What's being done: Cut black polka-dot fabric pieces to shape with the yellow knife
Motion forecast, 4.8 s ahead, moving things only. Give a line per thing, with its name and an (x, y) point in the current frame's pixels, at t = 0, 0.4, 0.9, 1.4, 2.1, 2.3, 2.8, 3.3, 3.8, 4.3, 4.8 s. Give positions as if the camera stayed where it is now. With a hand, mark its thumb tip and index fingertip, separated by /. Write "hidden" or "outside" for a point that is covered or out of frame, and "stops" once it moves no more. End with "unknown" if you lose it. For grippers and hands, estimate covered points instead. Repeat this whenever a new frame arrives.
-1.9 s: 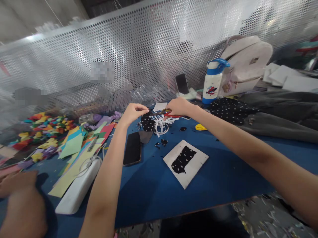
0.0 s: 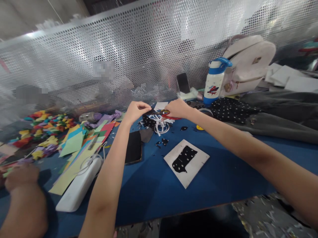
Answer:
scissors with red and yellow handles: (163, 113) (162, 114) (163, 115) (169, 117) stops
small black polka-dot fabric piece: (152, 110) (152, 111) (152, 110) (156, 109) (161, 108) (162, 110) (177, 114) (189, 133) (191, 140) stops
right hand: (162, 117)/(170, 113) (162, 117)/(168, 113) (165, 117)/(169, 114) (169, 116)/(168, 112) (162, 105)/(162, 106) (164, 112)/(161, 110) (182, 113)/(182, 113) (197, 132)/(194, 133) (199, 144)/(196, 145) (199, 144)/(196, 147) (200, 147)/(196, 147)

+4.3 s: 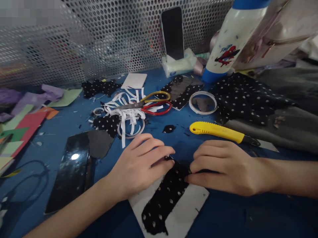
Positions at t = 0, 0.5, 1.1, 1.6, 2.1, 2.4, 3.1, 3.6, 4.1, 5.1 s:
small black polka-dot fabric piece: (179, 169) (180, 169) (188, 175) (186, 171) (187, 176) (189, 183) (177, 174) (174, 179) (167, 170) (167, 170)
white square card: (169, 203) (169, 203) (169, 203) (169, 203) (169, 203) (186, 207) (156, 176) (153, 181) (153, 178) (153, 178)
long black polka-dot fabric piece: (164, 200) (164, 200) (164, 200) hidden hidden hidden (151, 178) (144, 187) (148, 172) (148, 172)
yellow utility knife: (227, 134) (227, 134) (227, 134) (227, 134) (227, 134) (221, 133) (210, 120) (178, 121) (233, 135) (238, 170)
left hand: (172, 162)/(175, 164) (171, 163)/(171, 164) (175, 175)/(179, 174) (182, 207)/(193, 188) (186, 219)/(209, 191) outside/(195, 188) (147, 229)/(187, 212) outside/(191, 229) (163, 215)/(171, 194) (163, 212)/(170, 189)
right hand: (195, 179)/(189, 182) (195, 181)/(189, 180) (205, 199)/(201, 186) (206, 179)/(204, 181) (206, 184)/(203, 181) (211, 151)/(206, 138) (219, 135)/(221, 126) (176, 150)/(183, 142) (173, 157)/(178, 160) (172, 185)/(186, 185)

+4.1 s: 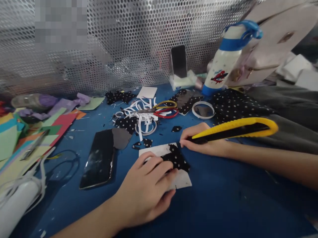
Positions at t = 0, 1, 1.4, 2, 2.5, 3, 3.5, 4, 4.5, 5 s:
yellow utility knife: (226, 131) (231, 156) (231, 150) (237, 155) (237, 146) (236, 144) (232, 140) (237, 143) (240, 159) (243, 152)
left hand: (174, 188)/(180, 173) (174, 188)/(179, 171) (174, 187)/(179, 171) (171, 185)/(180, 171) (172, 185)/(183, 172) (173, 185)/(183, 172) (172, 186)/(182, 174) (165, 186)/(178, 176) (164, 187)/(178, 176) (167, 184)/(179, 175)
right hand: (182, 144)/(185, 148) (181, 166)/(191, 166) (184, 163)/(196, 163) (183, 167)/(194, 167) (183, 165)/(188, 164) (188, 166)/(188, 164) (187, 155)/(189, 161) (189, 157)/(188, 164) (192, 166)/(198, 170) (190, 165)/(198, 170)

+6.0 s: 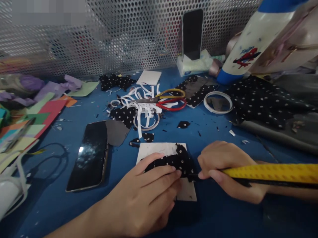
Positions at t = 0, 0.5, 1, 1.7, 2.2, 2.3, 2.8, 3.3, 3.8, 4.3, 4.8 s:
yellow utility knife: (268, 175) (274, 171) (283, 165) (276, 155) (272, 160) (272, 163) (275, 198) (278, 162) (275, 188) (278, 162) (275, 189)
right hand: (208, 178)/(217, 185) (206, 178)/(212, 184) (206, 172)/(208, 181) (206, 167)/(208, 177) (204, 174)/(206, 182) (203, 175)/(207, 183) (207, 185)/(222, 191) (207, 172)/(208, 181) (205, 182)/(217, 187) (205, 169)/(207, 178) (207, 184)/(222, 189)

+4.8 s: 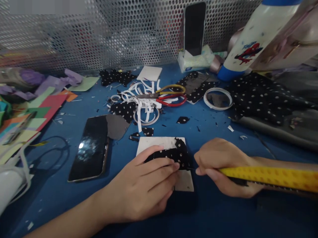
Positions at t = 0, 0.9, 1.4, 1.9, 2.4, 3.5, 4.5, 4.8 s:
yellow utility knife: (268, 178) (270, 174) (268, 137) (267, 156) (265, 139) (261, 136) (260, 140) (258, 146)
right hand: (204, 175)/(218, 180) (201, 172)/(205, 179) (200, 151)/(204, 165) (202, 166)/(208, 174) (199, 153)/(201, 160) (197, 153)/(201, 163) (196, 157)/(200, 163) (195, 167)/(198, 168)

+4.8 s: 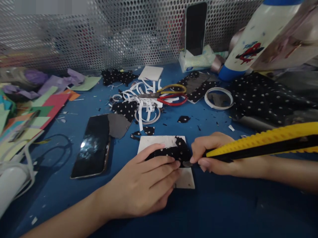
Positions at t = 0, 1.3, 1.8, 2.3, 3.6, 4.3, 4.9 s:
yellow utility knife: (258, 144) (260, 137) (260, 134) (262, 129) (260, 136) (263, 147) (261, 145)
right hand: (195, 165)/(198, 167) (196, 148)/(196, 152) (194, 145)/(195, 149) (196, 137)/(196, 144) (194, 145)/(198, 151) (194, 154)/(198, 157) (193, 150)/(197, 154)

